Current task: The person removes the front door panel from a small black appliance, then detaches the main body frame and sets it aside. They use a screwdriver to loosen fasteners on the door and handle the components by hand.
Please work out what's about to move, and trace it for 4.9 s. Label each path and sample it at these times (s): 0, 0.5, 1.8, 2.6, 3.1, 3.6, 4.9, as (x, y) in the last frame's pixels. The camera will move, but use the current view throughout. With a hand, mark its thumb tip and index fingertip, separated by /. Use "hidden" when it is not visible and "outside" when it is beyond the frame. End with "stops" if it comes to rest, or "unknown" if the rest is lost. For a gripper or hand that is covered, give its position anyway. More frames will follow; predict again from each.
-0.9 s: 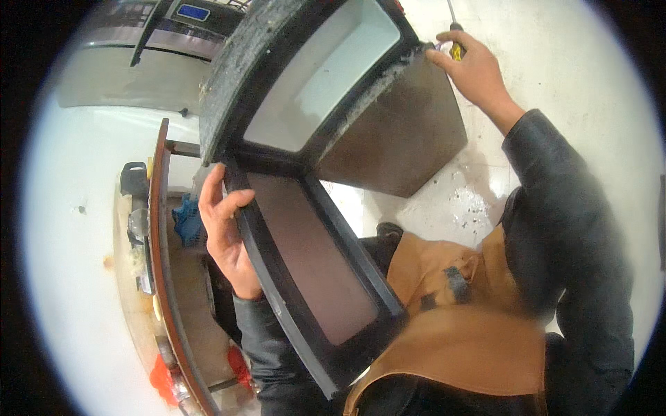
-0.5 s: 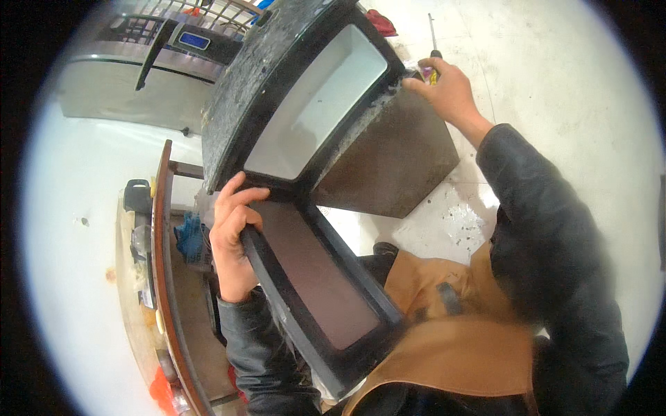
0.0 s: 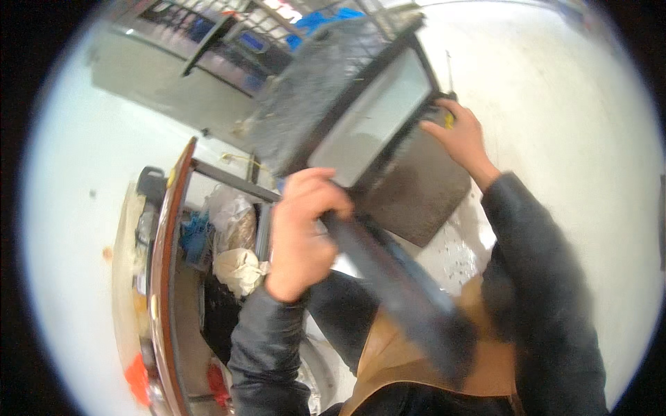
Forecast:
small black water dispenser cabinet: (364, 140) (315, 111) (367, 136) (323, 160) (372, 149) (340, 168) (348, 183)
black door panel with tinted window: (395, 286) (513, 203) (562, 165) (519, 119) (473, 125) (372, 147) (437, 292)
black and yellow screwdriver: (452, 98) (496, 97) hidden hidden hidden hidden (341, 207)
left hand: (332, 219)/(335, 213) (445, 172)/(455, 151) (342, 163)/(343, 161) (305, 201)/(321, 188) (345, 207)/(357, 191) (404, 228)/(411, 215) (410, 241)/(419, 237)
right hand: (423, 125)/(438, 102) (503, 132)/(494, 114) (625, 215)/(637, 186) (629, 133)/(627, 102) unknown

